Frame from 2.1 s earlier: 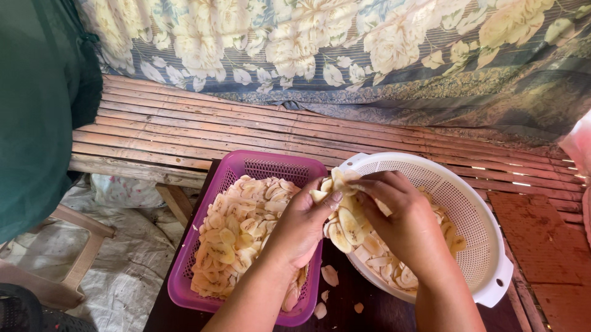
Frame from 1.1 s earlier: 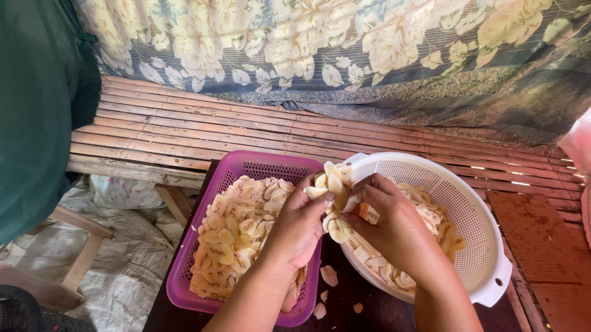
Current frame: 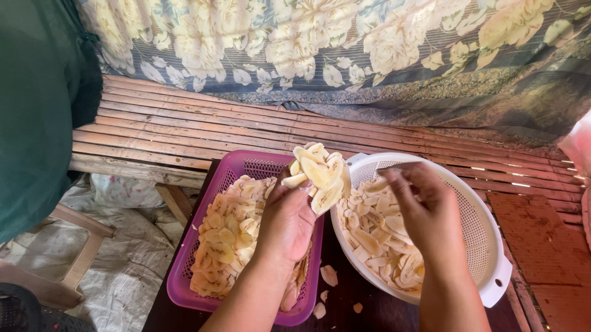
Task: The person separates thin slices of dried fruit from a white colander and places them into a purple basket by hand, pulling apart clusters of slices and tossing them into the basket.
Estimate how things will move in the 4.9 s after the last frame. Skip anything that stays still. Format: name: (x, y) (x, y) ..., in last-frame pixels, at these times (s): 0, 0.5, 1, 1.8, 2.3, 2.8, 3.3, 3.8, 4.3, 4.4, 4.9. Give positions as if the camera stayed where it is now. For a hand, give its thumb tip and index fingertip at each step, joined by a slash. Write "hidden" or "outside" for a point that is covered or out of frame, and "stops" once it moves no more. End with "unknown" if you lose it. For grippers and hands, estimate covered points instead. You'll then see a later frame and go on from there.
bunch of banana slices: (319, 175) (335, 182) (336, 188) (338, 190) (350, 199) (349, 199) (346, 196) (347, 196) (356, 201) (352, 198) (338, 182)
left hand: (308, 182)/(310, 155) (328, 195)/(336, 178) (327, 195)/(336, 175) (340, 201)/(343, 177) (341, 204)/(347, 186) (345, 206)/(350, 183) (332, 193)/(335, 172) (349, 214)/(340, 167) (351, 223)/(346, 170) (350, 220)/(342, 166) (338, 197)/(330, 169)
right hand: (390, 177)/(383, 175) (348, 204)/(345, 180) (361, 202)/(353, 185) (354, 202)/(351, 180) (410, 171)/(409, 163) (359, 206)/(361, 189) (386, 190)/(387, 174) (374, 202)/(366, 186) (403, 176)/(397, 164) (414, 167)/(412, 153) (360, 200)/(364, 188)

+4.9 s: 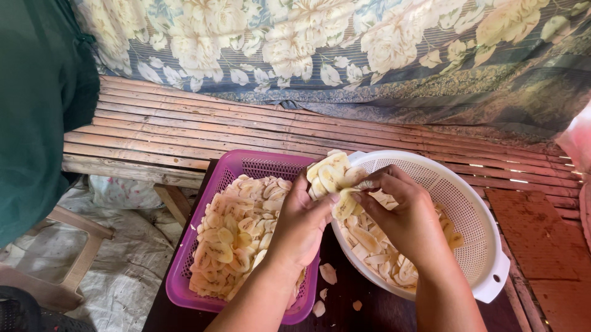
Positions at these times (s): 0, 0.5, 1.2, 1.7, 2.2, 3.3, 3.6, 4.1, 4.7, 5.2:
left hand: (336, 196)/(328, 168) (325, 187)/(318, 165) (324, 189)/(319, 166) (335, 197)/(335, 181) (328, 194)/(333, 173) (333, 202)/(336, 166) (333, 207)/(339, 167) (336, 208)/(344, 167) (328, 199)/(336, 169) (345, 208)/(352, 179)
right hand: (357, 199)/(362, 187) (413, 165)/(416, 145) (405, 167)/(402, 157) (376, 186)/(373, 184) (352, 206)/(347, 183) (397, 173)/(394, 154) (358, 195)/(356, 176) (345, 207)/(361, 189) (393, 181)/(394, 171) (342, 209)/(347, 180)

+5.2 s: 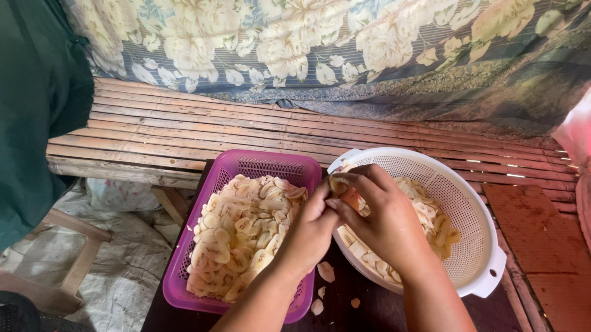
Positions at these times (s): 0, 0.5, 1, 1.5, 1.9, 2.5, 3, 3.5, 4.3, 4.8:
bunch of banana slices: (340, 186) (337, 182) (343, 188) (312, 170) (339, 179) (329, 172) (329, 187) (335, 189) (338, 191) (348, 195)
left hand: (342, 205)/(348, 176) (327, 199)/(337, 165) (336, 201)/(347, 171) (303, 179)/(307, 162) (335, 192)/(335, 176) (321, 178)/(331, 157) (325, 192)/(326, 179) (326, 189)/(332, 181) (338, 190)/(338, 178) (358, 207)/(348, 164)
right hand: (337, 207)/(342, 178) (404, 161)/(405, 159) (353, 193)/(361, 181) (369, 198)/(367, 189) (364, 186)/(365, 175) (403, 161)/(410, 160) (347, 210)/(354, 196) (381, 176)/(380, 173) (392, 171)/(391, 164) (361, 197)/(356, 184)

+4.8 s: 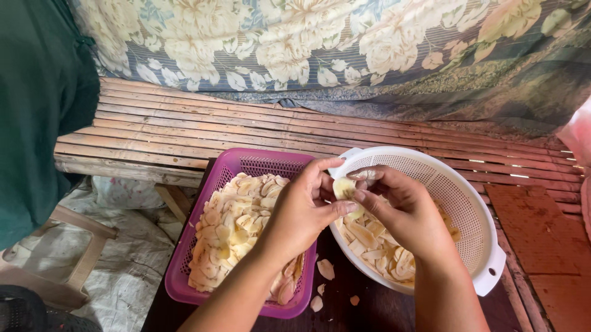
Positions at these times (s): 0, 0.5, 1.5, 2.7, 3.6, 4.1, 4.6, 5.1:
bunch of banana slices: hidden hidden (286, 190) (333, 181) (332, 176) (349, 179) (342, 175) (340, 178)
left hand: (357, 206)/(346, 163) (279, 185)/(273, 178) (286, 192)/(285, 173) (326, 183)/(336, 164) (318, 178)/(329, 160) (340, 193)/(347, 164) (325, 185)/(331, 158) (321, 179)/(327, 162)
right hand: (360, 196)/(355, 183) (396, 162)/(395, 165) (392, 165)/(390, 162) (388, 166)/(389, 158) (413, 159)/(402, 159) (349, 198)/(357, 189) (369, 187)/(374, 181) (358, 198)/(352, 173)

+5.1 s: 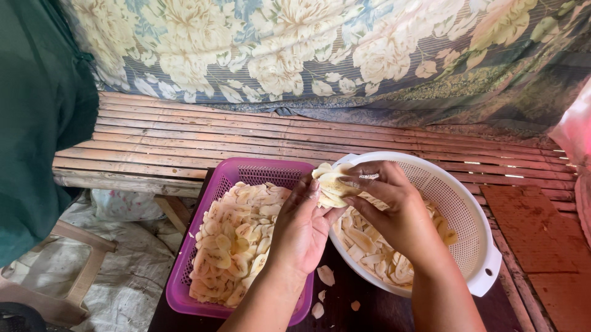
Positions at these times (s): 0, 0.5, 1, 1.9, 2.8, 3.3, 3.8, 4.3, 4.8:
bunch of banana slices: (332, 184) (329, 185) (334, 189) (337, 192) (347, 198) (338, 190) (336, 180) (342, 185) (329, 193)
left hand: (314, 186)/(320, 170) (325, 194)/(324, 168) (326, 202)/(327, 170) (329, 196)/(331, 180) (340, 201)/(344, 188) (326, 193)/(328, 184) (321, 190)/(323, 173) (324, 190)/(325, 177) (333, 202)/(326, 176)
right hand: (350, 204)/(344, 179) (353, 208)/(344, 184) (397, 167)/(397, 159) (375, 179)/(373, 167) (401, 163)/(411, 146) (389, 168)/(397, 153) (364, 186)/(362, 185) (360, 192)/(359, 173) (346, 203)/(342, 181)

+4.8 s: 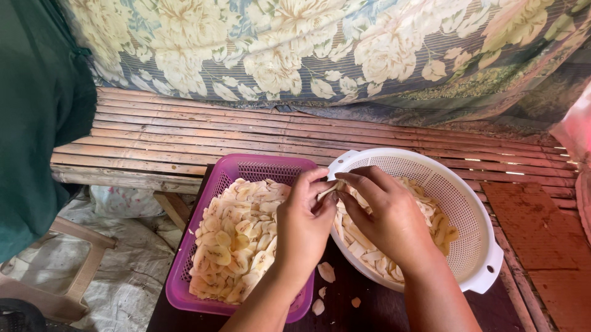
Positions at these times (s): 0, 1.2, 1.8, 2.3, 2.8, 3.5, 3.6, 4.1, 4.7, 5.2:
bunch of banana slices: (330, 190) (341, 185) (338, 188) hidden hidden hidden hidden hidden hidden hidden
bunch of banana slices: hidden hidden hidden hidden (290, 214) (293, 219) (292, 213) (287, 171) (321, 188) (336, 204)
left hand: (333, 199)/(326, 172) (331, 193)/(323, 171) (333, 195)/(322, 174) (307, 192)/(299, 185) (297, 222)/(284, 201) (293, 233)/(289, 218) (293, 230)/(290, 217) (278, 158)/(288, 151) (320, 184)/(319, 171) (347, 200)/(345, 184)
right hand: (346, 200)/(342, 177) (362, 191)/(360, 172) (382, 172)/(373, 162) (388, 165)/(381, 155) (392, 165)/(386, 154) (387, 166)/(382, 158) (387, 166)/(382, 158) (355, 192)/(348, 178) (367, 178)/(367, 175) (349, 194)/(349, 188)

